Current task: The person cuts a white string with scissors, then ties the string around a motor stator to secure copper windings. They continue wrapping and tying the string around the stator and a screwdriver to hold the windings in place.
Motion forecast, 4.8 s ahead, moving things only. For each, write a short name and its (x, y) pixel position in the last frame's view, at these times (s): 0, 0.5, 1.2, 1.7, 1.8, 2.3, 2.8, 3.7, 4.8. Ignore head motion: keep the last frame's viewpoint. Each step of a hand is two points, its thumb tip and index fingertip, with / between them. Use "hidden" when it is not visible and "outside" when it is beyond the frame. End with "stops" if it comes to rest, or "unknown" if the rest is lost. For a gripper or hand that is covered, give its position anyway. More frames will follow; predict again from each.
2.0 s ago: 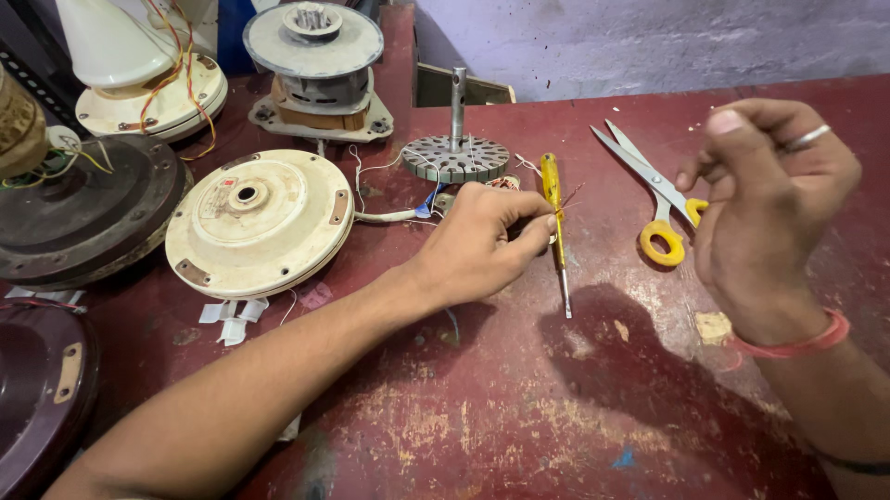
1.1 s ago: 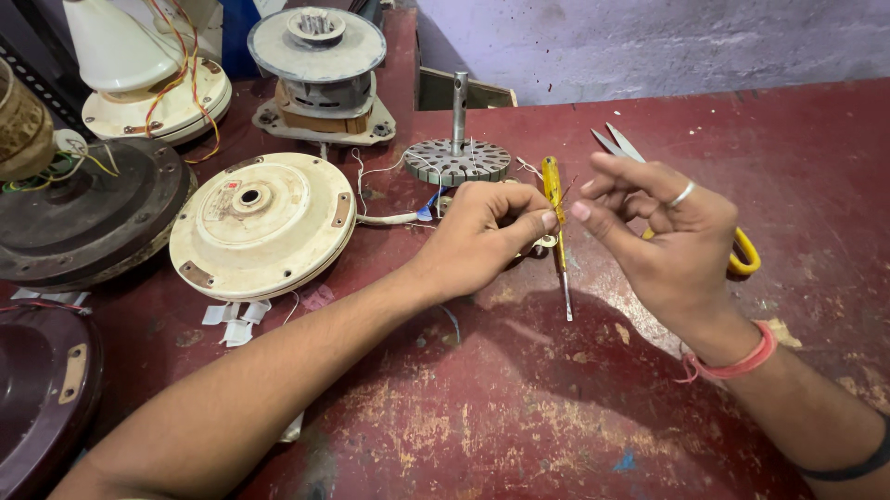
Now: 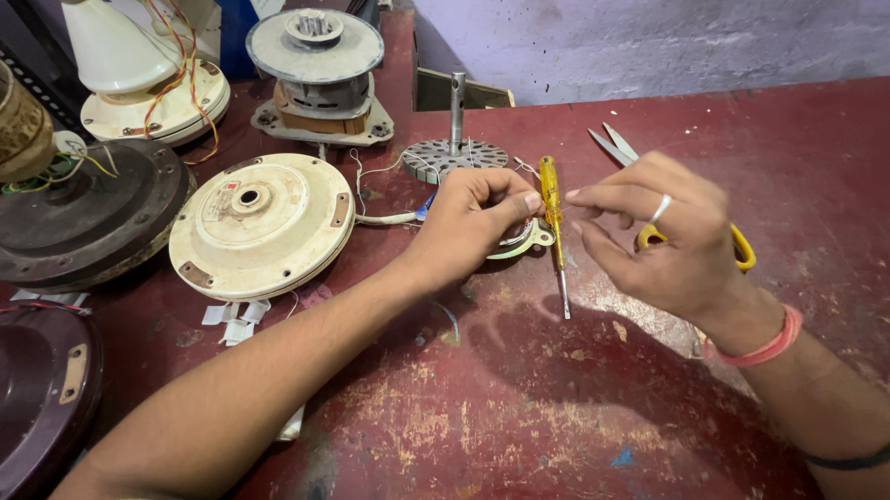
thin white string with copper wire ends: (551, 206) (551, 211) (549, 230) (547, 210) (549, 213) (549, 217) (548, 219) (548, 218) (551, 204)
left hand: (536, 200)/(539, 217) (543, 209)/(541, 230) (537, 243)/(542, 238) (534, 215)/(535, 217) (539, 217)/(539, 220) (542, 227)/(540, 230) (539, 223)/(538, 230) (541, 223)/(541, 227) (547, 200)/(550, 217)
right hand: (572, 222)/(575, 206) (566, 220)/(558, 208) (559, 228)/(555, 239) (567, 220)/(562, 204) (563, 226)/(562, 211) (554, 236)/(558, 220) (554, 224)/(568, 219) (566, 229)/(560, 215) (568, 200)/(558, 196)

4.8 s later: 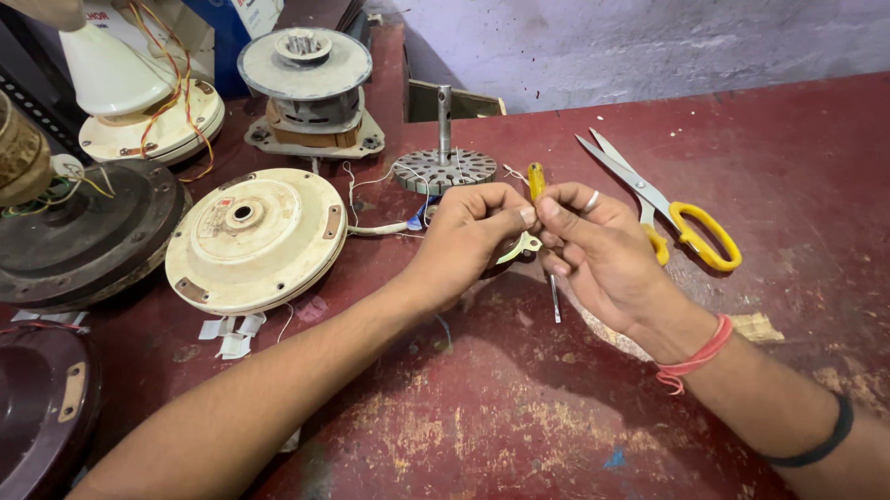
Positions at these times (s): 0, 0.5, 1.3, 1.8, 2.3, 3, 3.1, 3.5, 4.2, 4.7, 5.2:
thin white string with copper wire ends: (537, 212) (537, 213) (547, 213) (548, 209) (542, 211) (533, 214) (536, 214) (541, 229) stops
left hand: (532, 209)/(536, 226) (524, 213)/(523, 230) (530, 225)/(535, 235) (534, 213)/(539, 209) (530, 212)/(539, 218) (527, 213)/(532, 223) (530, 216)/(533, 224) (530, 236)/(533, 233) (526, 233)/(525, 232) (527, 244)/(532, 241) (523, 239)/(523, 243)
right hand: (553, 208)/(543, 205) (591, 177)/(597, 178) (561, 204)/(561, 190) (566, 208)/(567, 203) (553, 217)/(554, 199) (543, 232)/(541, 202) (542, 231)/(544, 204) (548, 236)/(555, 226) (547, 240)/(548, 228) (553, 230)/(547, 237) (554, 242)/(561, 233)

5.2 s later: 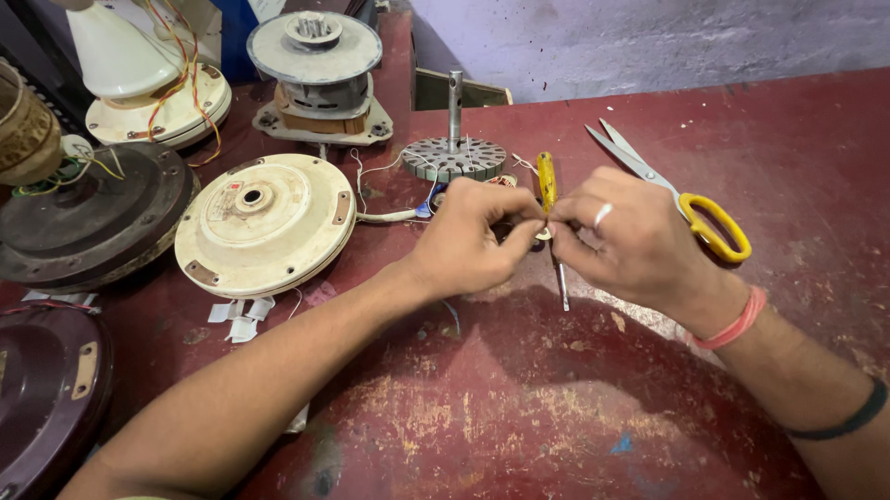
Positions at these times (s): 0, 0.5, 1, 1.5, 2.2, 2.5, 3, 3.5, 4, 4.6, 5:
thin white string with copper wire ends: (548, 221) (549, 216) (560, 206) (558, 197) (560, 204) (547, 198) (552, 208) (551, 184) (556, 187) (559, 192) (560, 196)
left hand: (533, 226)/(533, 230) (540, 218)/(538, 227) (548, 209)/(554, 217) (541, 210)/(546, 198) (546, 212)/(546, 216) (537, 202)/(528, 214) (545, 214)/(521, 230) (542, 189)/(544, 203) (536, 184)/(557, 197) (545, 194)/(556, 194) (550, 199)/(560, 205)
right hand: (565, 229)/(572, 220) (559, 227)/(562, 210) (578, 202)/(572, 206) (601, 188)/(597, 195) (584, 198)/(582, 194) (567, 198)/(561, 193) (572, 204)/(562, 205) (577, 192)/(573, 185) (587, 175)/(578, 177) stops

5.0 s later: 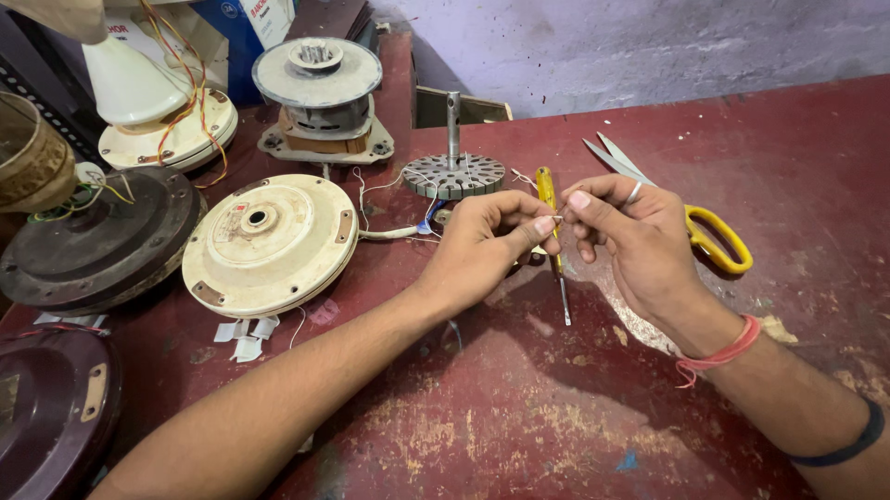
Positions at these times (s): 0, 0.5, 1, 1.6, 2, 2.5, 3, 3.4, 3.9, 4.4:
thin white string with copper wire ends: (559, 215) (550, 217) (552, 224) (558, 219) (549, 217) (551, 223) (553, 218) (546, 214) (544, 229) (545, 234)
left hand: (549, 220)/(560, 224) (544, 217)/(555, 222) (548, 227)/(557, 234) (551, 216)/(549, 238) (537, 201)/(540, 227) (539, 218)/(547, 227) (537, 219)/(560, 213) (555, 222)/(564, 217) (557, 237)/(557, 234) (557, 244)/(555, 243)
right hand: (582, 200)/(571, 200) (563, 224)/(558, 210) (561, 225)/(567, 220) (565, 215)/(561, 218) (564, 220)/(558, 225) (569, 217)/(568, 215) (569, 216)/(576, 213) (564, 229)/(568, 226) (568, 229)/(568, 226) (571, 226)/(561, 223)

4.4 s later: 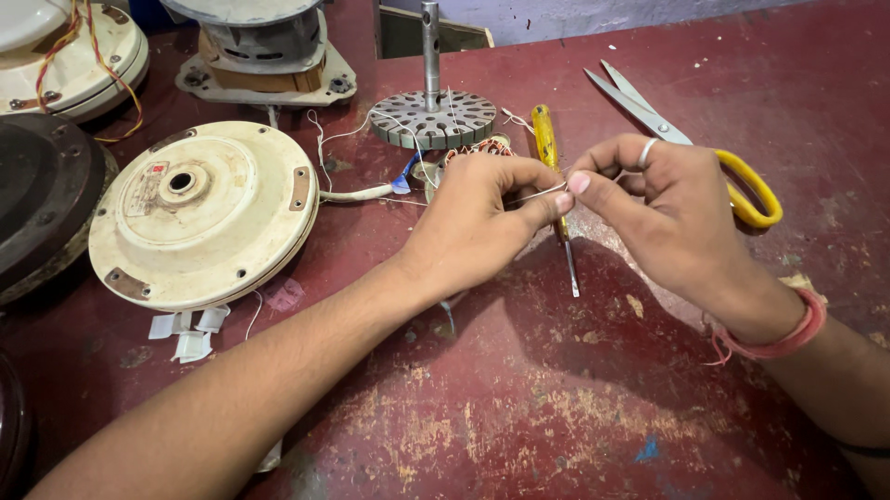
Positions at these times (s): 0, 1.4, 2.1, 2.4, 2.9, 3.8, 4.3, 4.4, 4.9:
thin white string with copper wire ends: (548, 190) (556, 163) (565, 172) (567, 172) (558, 173) (565, 173) (563, 165) (564, 166) (559, 177)
left hand: (564, 202)/(560, 200) (559, 176)/(562, 178) (560, 172)/(561, 189) (562, 162)/(555, 189) (536, 170)/(553, 179) (557, 171)/(562, 176) (552, 168)/(557, 173) (554, 169)/(556, 172) (552, 178)/(552, 168)
right hand: (581, 179)/(568, 175) (578, 179)/(583, 154) (581, 174)/(580, 169) (577, 176)/(580, 174) (580, 174)/(579, 172) (576, 178)/(577, 172) (568, 186)/(569, 167) (566, 186)/(571, 167) (566, 186)/(569, 178)

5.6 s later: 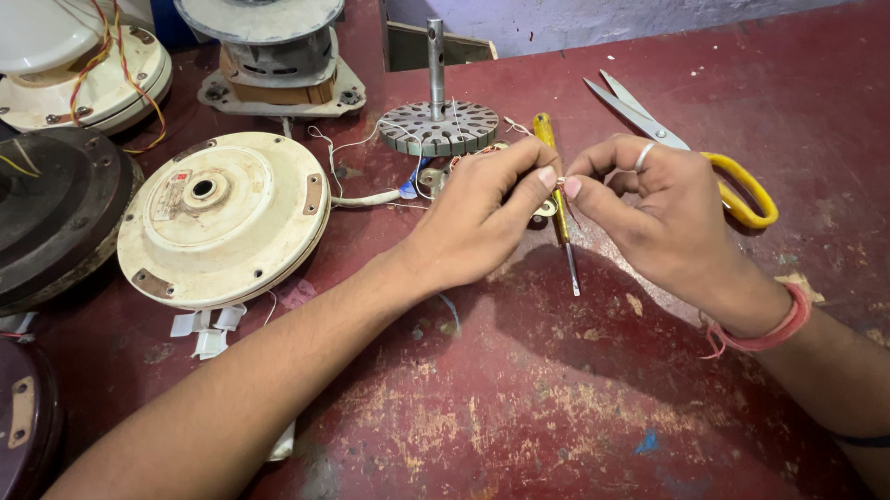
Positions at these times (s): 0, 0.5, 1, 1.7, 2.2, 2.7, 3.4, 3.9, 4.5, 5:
thin white string with copper wire ends: (562, 182) (564, 173) (567, 179) (567, 178) (565, 189) (564, 179) (536, 179) (542, 187) (555, 177) (557, 182)
left hand: (553, 172)/(546, 179) (554, 161)/(545, 176) (557, 177)/(553, 185) (539, 177)/(533, 178) (548, 172)/(557, 191) (560, 180)/(567, 187) (522, 166)/(523, 191) (529, 174)/(530, 197) (531, 162)/(539, 176) (548, 189)/(555, 177)
right hand: (576, 185)/(569, 181) (582, 185)/(585, 173) (577, 180)/(581, 179) (596, 179)/(595, 182) (573, 199)/(583, 196) (574, 180)/(587, 179) (572, 192)/(568, 155) (555, 200)/(551, 171) (566, 197)/(576, 186) (568, 192)/(572, 191)

